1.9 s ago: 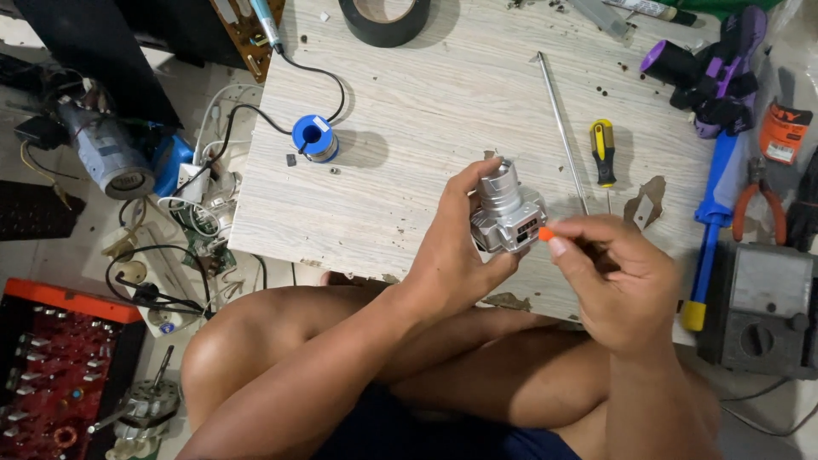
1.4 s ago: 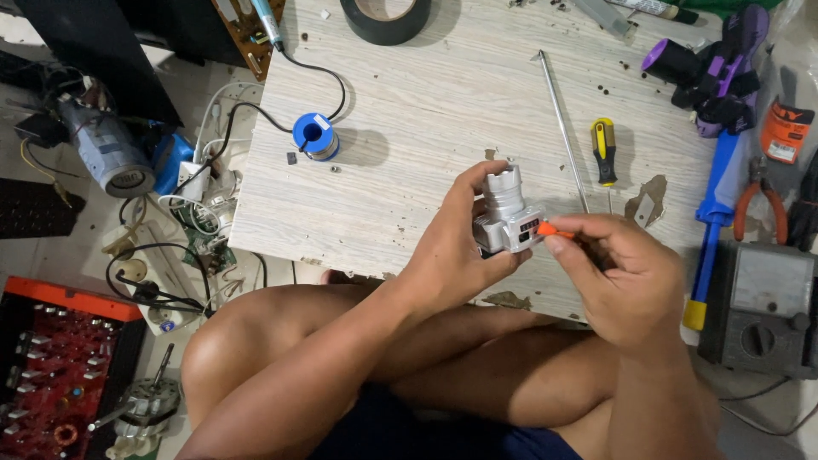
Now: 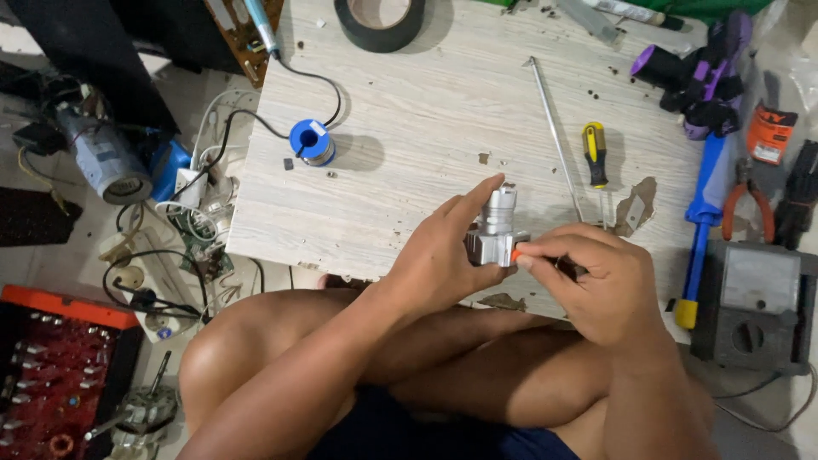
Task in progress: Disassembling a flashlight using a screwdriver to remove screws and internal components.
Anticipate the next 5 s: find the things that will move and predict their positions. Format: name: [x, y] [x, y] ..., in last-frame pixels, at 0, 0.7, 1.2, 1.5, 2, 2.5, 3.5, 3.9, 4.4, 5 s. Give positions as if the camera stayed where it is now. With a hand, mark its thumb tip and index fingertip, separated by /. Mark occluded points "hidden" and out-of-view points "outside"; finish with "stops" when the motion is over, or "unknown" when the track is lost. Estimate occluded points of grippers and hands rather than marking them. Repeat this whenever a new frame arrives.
silver headlamp flashlight: [497, 230] [500, 217] [504, 223] [503, 225] [505, 208] [515, 199] [514, 200] [505, 195] [474, 226] [522, 295]
orange rubber button cover: [516, 254] [528, 244] [525, 252] [523, 255] [520, 241] [533, 234] [534, 235] [526, 228] [490, 233] [524, 315]
left hand: [504, 271]/[494, 177] [506, 252]/[492, 152] [506, 261]/[505, 162] [499, 265]/[505, 166] [496, 246]/[503, 144] [515, 247]/[503, 144] [527, 249]/[500, 169] [507, 239]/[492, 154] [477, 244]/[458, 166] [508, 342]/[484, 210]
right hand: [524, 257]/[524, 255] [527, 254]/[532, 233] [537, 244]/[536, 249] [529, 248]/[533, 255] [523, 248]/[527, 244] [538, 238]/[543, 233] [541, 236]/[547, 236] [532, 258]/[531, 229] [689, 221]/[692, 211] [646, 213]/[641, 207]

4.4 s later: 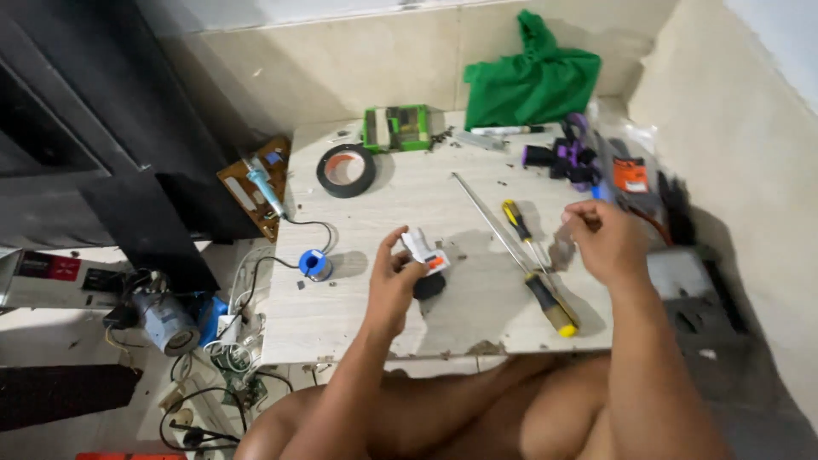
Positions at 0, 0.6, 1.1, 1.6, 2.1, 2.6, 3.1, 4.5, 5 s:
silver headlamp flashlight: [423, 261] [438, 267] [438, 254] [399, 268] [368, 279] [415, 271] [410, 273] [421, 276] [425, 278]
orange rubber button cover: [435, 263] [445, 280] [451, 267] [201, 291] [388, 297] [438, 288] [429, 292] stops
short yellow and black screwdriver: [524, 234] [524, 234] [598, 212] [294, 280] [482, 320] [562, 312] [555, 328] [557, 361] [532, 356]
left hand: [426, 269]/[404, 228] [436, 294]/[403, 226] [445, 284]/[401, 221] [200, 310]/[211, 293] [376, 307]/[336, 267] [430, 303]/[394, 253] stops
right hand: [562, 224]/[562, 218] [545, 232]/[542, 230] [550, 234]/[534, 227] [341, 272]/[320, 267] [456, 291]/[443, 280] [484, 299]/[498, 288] [476, 313]/[487, 302] [477, 328]/[499, 316] [458, 319]/[477, 310]

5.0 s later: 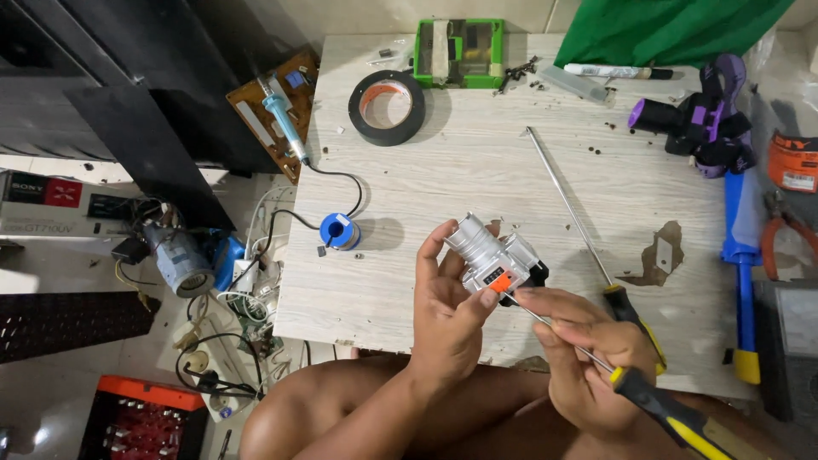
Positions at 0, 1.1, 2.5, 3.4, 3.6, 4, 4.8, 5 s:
orange rubber button cover: [501, 282] [502, 283] [493, 269] [511, 294] [512, 295] [510, 299] [505, 311] [505, 310]
short yellow and black screwdriver: [630, 386] [620, 343] [665, 302] [662, 363] [666, 363] [659, 366] [644, 389] [639, 390]
left hand: [495, 300]/[453, 223] [493, 299]/[460, 223] [484, 288]/[462, 223] [506, 308]/[459, 230] [506, 310]/[456, 233] [505, 313]/[451, 240] [498, 319]/[437, 251] [498, 321]/[435, 254]
right hand: [536, 329]/[570, 329] [531, 317]/[555, 306] [573, 284]/[599, 276] [566, 325]/[600, 316] [568, 327]/[599, 317] [560, 329]/[592, 319] [552, 345]/[559, 334] [544, 346]/[563, 336]

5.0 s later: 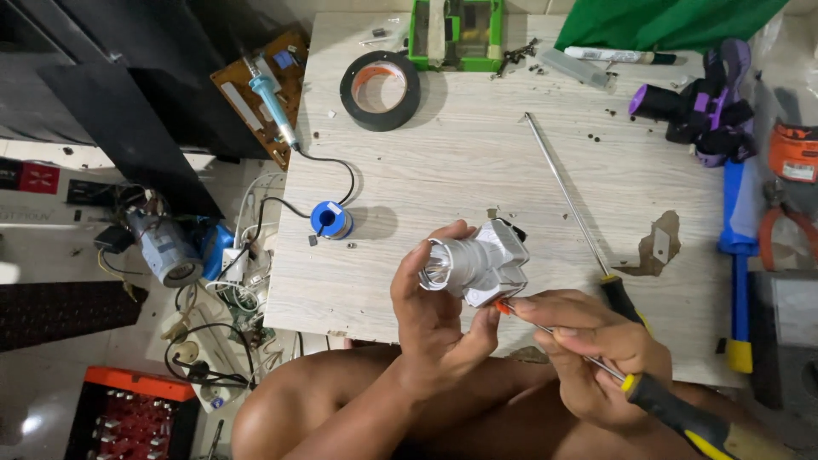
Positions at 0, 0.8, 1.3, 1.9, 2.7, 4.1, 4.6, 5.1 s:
silver headlamp flashlight: [478, 263] [483, 266] [483, 262] [488, 254] stops
orange rubber button cover: [502, 307] [501, 312] [499, 306] [488, 285] [490, 281] [499, 276] [500, 271] [499, 268]
short yellow and black screwdriver: [643, 391] [628, 395] [635, 412] [627, 403] [619, 396] [619, 370] [634, 358] [668, 311]
left hand: [495, 316]/[428, 248] [496, 317]/[431, 248] [494, 314]/[422, 239] [487, 303]/[433, 221] [492, 298]/[446, 221] [496, 296]/[445, 224] [491, 291]/[447, 222] [490, 287]/[453, 222]
right hand: [543, 343]/[564, 334] [531, 344]/[563, 336] [535, 355]/[562, 349] [532, 347]/[563, 342] [525, 341]/[553, 332] [533, 324]/[568, 318] [547, 319]/[577, 309] [592, 290]/[582, 265]

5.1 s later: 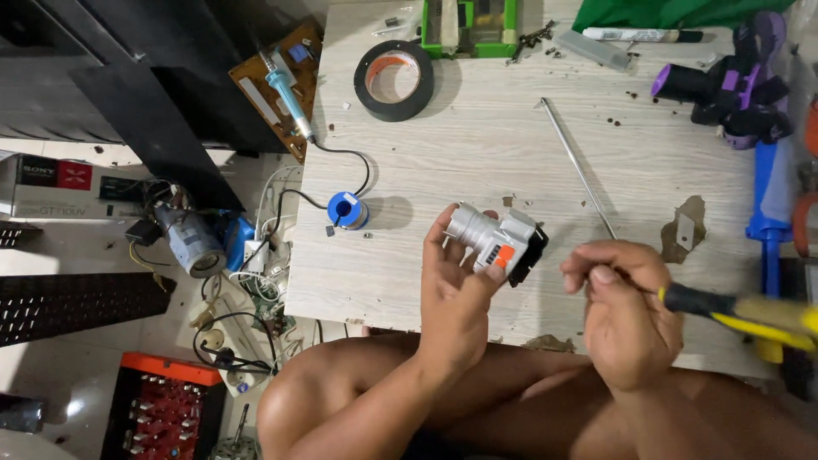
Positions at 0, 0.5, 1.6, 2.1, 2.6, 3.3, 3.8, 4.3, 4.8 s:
silver headlamp flashlight: [496, 241] [502, 247] [516, 245] [521, 255] [508, 255] [501, 250] [501, 258] [490, 260] [487, 261]
orange rubber button cover: [504, 257] [531, 273] [541, 276] [540, 273] [526, 278] [515, 273] [516, 281] [509, 283] [508, 282]
short yellow and black screwdriver: [677, 299] [643, 293] [652, 302] [593, 267] [608, 282] outside [729, 300] [682, 357] [660, 374]
left hand: [494, 275]/[458, 210] [519, 294]/[464, 214] [532, 294]/[481, 210] [508, 285]/[491, 202] [506, 302]/[484, 197] [502, 304]/[480, 193] [504, 311]/[487, 199] [498, 311]/[480, 202] [497, 309]/[478, 203]
right hand: [599, 279]/[589, 253] [541, 286]/[553, 256] [548, 285]/[558, 279] [565, 290]/[568, 270] [562, 296]/[568, 278] outside/[757, 231] [701, 295]/[676, 271] [602, 334]/[626, 327] [584, 342]/[599, 339]

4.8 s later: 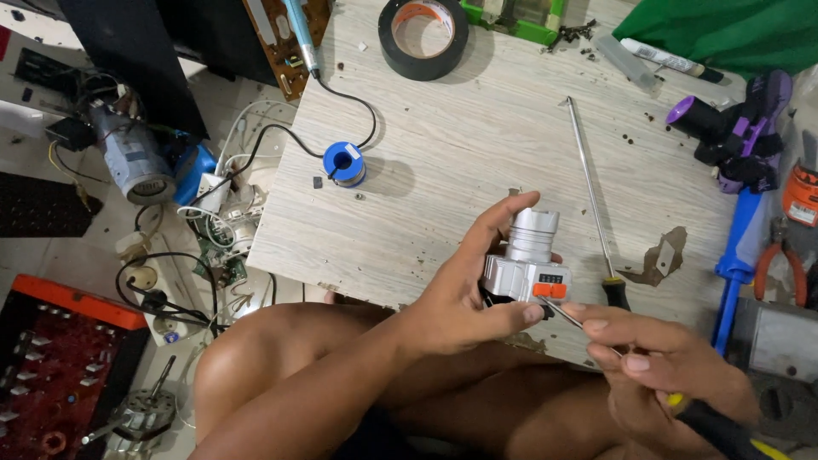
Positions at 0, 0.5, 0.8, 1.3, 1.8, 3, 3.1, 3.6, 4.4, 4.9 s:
silver headlamp flashlight: [529, 262] [530, 264] [531, 264] [533, 268] [537, 269] [539, 268] [538, 268] [541, 264] [506, 267] [508, 261]
orange rubber button cover: [550, 290] [551, 293] [552, 293] [554, 296] [556, 299] [561, 295] [559, 295] [560, 287] [511, 289] [521, 279]
short yellow and black screwdriver: [689, 410] [704, 403] [721, 393] [719, 386] [734, 369] [738, 397] [733, 400] [705, 403] [712, 236] [717, 222]
left hand: [529, 316]/[533, 197] [529, 321]/[537, 201] [531, 322]/[538, 201] [533, 324]/[539, 203] [534, 324]/[545, 205] [538, 315]/[543, 207] [539, 316]/[543, 206] [540, 308]/[540, 201] [514, 286]/[500, 202] [480, 250]/[505, 198]
right hand: [602, 362]/[633, 366] [612, 359]/[643, 360] [623, 350]/[673, 353] [624, 347]/[670, 346] [639, 341]/[682, 338] [638, 355]/[683, 354] [639, 357]/[678, 358] [615, 351]/[647, 358] [699, 278]/[714, 261] [670, 263]/[689, 246]

